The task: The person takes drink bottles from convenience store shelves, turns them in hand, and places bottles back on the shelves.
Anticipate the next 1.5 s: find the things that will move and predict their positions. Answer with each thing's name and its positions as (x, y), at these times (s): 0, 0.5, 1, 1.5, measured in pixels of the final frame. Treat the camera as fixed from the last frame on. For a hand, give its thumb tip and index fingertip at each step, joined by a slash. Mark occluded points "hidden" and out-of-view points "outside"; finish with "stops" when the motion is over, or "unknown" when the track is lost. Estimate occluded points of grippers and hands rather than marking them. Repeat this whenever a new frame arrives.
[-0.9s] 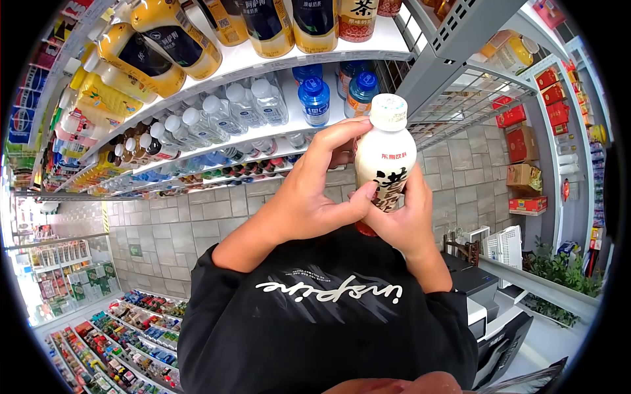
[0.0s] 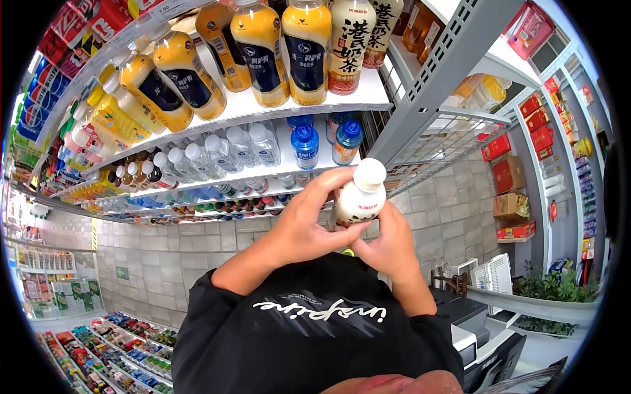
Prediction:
cream milk tea bottle with white cap: (359, 199) (431, 137) (393, 50) (387, 39)
left hand: (361, 229)/(352, 170) (314, 224)/(311, 176) (274, 241)/(271, 214) (284, 253)/(285, 226)
right hand: (343, 230)/(365, 201) (391, 136)/(410, 115) (363, 58)/(410, 51) (370, 50)/(409, 38)

